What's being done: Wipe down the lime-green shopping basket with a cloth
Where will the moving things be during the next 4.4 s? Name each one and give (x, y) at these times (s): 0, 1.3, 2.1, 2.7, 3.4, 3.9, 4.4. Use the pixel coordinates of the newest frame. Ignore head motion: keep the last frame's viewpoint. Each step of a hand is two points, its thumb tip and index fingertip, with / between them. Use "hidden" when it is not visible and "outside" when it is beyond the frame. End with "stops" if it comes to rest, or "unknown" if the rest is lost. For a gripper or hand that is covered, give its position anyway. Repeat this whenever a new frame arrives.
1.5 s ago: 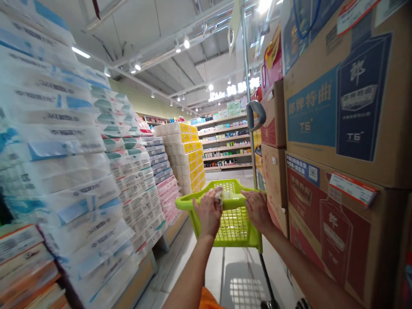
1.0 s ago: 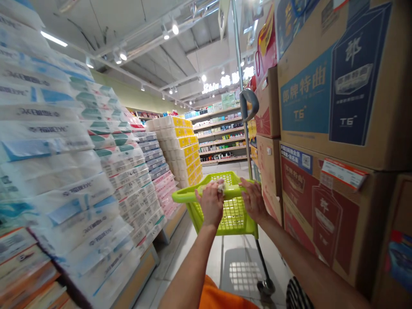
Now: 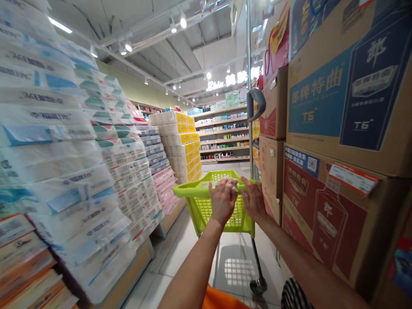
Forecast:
lime-green shopping cart: (222, 204) (221, 205) (219, 205) (220, 205) (218, 205) (219, 203) (210, 204)
crumpled whitish cloth: (232, 185) (237, 186) (227, 185) (216, 185) (197, 188) (225, 188) (221, 198)
left hand: (232, 191)/(232, 187) (232, 192)/(233, 186) (221, 189)/(223, 183) (214, 189)/(215, 183) (195, 189)/(197, 185) (221, 187)/(222, 184) (213, 197)/(216, 192)
right hand: (244, 190)/(241, 178) (247, 193)/(242, 183) (240, 189)/(237, 180) (240, 188)/(238, 187) (241, 187)/(239, 185) (230, 182)/(225, 184) (231, 189)/(227, 191)

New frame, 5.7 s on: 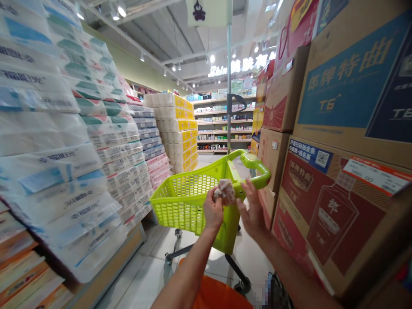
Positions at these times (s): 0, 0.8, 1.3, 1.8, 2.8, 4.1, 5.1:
lime-green shopping cart: (203, 201) (203, 202) (206, 197) (205, 197) (206, 197) (206, 197) (213, 194)
crumpled whitish cloth: (225, 191) (239, 201) (252, 183) (258, 174) (275, 171) (239, 182) (222, 199)
left hand: (217, 193)/(218, 187) (215, 207)/(212, 190) (219, 207)/(216, 188) (222, 207)/(218, 187) (215, 205)/(214, 194) (209, 214)/(206, 193) (205, 214)/(203, 196)
right hand: (242, 196)/(242, 181) (245, 207)/(233, 204) (251, 200)/(242, 194) (255, 195)/(247, 187) (268, 187)/(264, 174) (243, 202)/(232, 196) (225, 211)/(215, 207)

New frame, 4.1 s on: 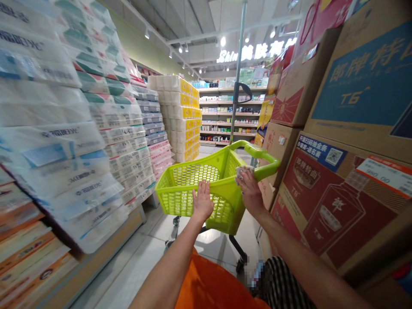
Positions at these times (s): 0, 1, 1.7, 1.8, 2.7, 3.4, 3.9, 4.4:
crumpled whitish cloth: (243, 175) (223, 190) (191, 205) (178, 194) (202, 199) (222, 193) (234, 190) (257, 171)
left hand: (209, 204)/(208, 184) (205, 203)/(204, 186) (167, 210)/(172, 193) (162, 211)/(167, 194) (186, 205)/(189, 189) (202, 203)/(206, 187) (208, 202)/(212, 185) (210, 203)/(214, 185)
right hand: (244, 195)/(234, 188) (225, 202)/(216, 198) (192, 213)/(183, 211) (181, 212)/(173, 208) (202, 207)/(194, 202) (221, 204)/(213, 199) (237, 198)/(227, 192) (257, 190)/(247, 180)

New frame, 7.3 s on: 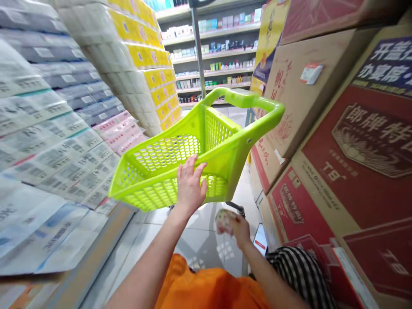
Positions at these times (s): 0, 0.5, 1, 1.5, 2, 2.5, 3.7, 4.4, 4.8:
lime-green shopping cart: (190, 156) (183, 174) (187, 173) (189, 179) (189, 175) (190, 170) (194, 163) (187, 175) (184, 174)
crumpled whitish cloth: (225, 221) (233, 147) (258, 143) (269, 118) (253, 138) (264, 123) (253, 127) (256, 133) (239, 138)
left hand: (203, 177)/(206, 163) (208, 198)/(212, 175) (204, 198)/(201, 170) (215, 200)/(209, 171) (215, 196)/(210, 171) (214, 193)/(211, 168) (210, 185)/(204, 164) (204, 194)/(200, 169) (198, 201)/(196, 175)
right hand: (231, 203)/(230, 206) (239, 154)/(232, 146) (265, 153)/(257, 147) (283, 124)/(271, 117) (255, 149)/(249, 138) (262, 132)/(255, 129) (257, 132)/(249, 128) (274, 131)/(259, 118) (242, 147)/(234, 141)

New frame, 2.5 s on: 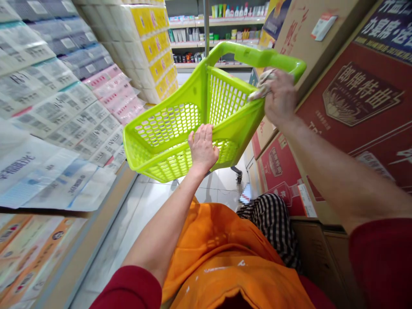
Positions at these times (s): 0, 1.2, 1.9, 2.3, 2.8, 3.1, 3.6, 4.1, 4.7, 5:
lime-green shopping cart: (194, 127) (198, 122) (192, 130) (189, 130) (191, 134) (192, 135) (191, 135) (193, 137) (196, 132) (193, 131)
crumpled whitish cloth: (264, 84) (254, 89) (256, 92) (240, 97) (234, 108) (247, 98) (226, 124) (204, 133) (146, 153) (172, 142)
left hand: (215, 147)/(213, 126) (211, 142)/(207, 124) (206, 147)/(203, 126) (201, 153)/(199, 131) (202, 156)/(201, 135) (206, 151)/(203, 131) (217, 134)/(221, 120) (194, 144)/(199, 133) (146, 161)/(147, 149) (163, 153)/(167, 139)
right hand: (261, 93)/(255, 91) (256, 93)/(250, 90) (271, 90)/(260, 77) (242, 106)/(236, 100) (244, 109)/(238, 103) (248, 108)/(244, 99) (239, 113)/(235, 104) (220, 130)/(220, 125) (216, 126)/(216, 122) (212, 125)/(212, 120)

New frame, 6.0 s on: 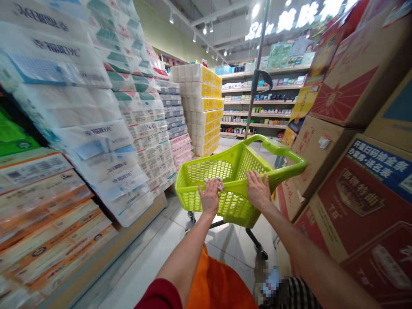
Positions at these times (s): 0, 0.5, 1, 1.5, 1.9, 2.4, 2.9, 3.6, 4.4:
crumpled whitish cloth: (220, 185) (222, 182) (235, 184) (228, 183) (244, 179) (257, 176) (267, 200) (260, 182) (229, 203)
left hand: (212, 192)/(217, 182) (214, 191)/(219, 181) (226, 191)/(233, 181) (229, 194)/(229, 182) (215, 200)/(217, 184) (216, 199)/(218, 183) (215, 200)/(218, 183) (217, 202)/(218, 184) (229, 224)/(235, 206)
right hand: (251, 185)/(248, 174) (258, 186)/(254, 174) (261, 188)/(256, 175) (229, 190)/(223, 180) (249, 181)/(245, 180) (272, 176)/(266, 175) (280, 196)/(272, 191) (267, 190)/(260, 186) (231, 211)/(227, 197)

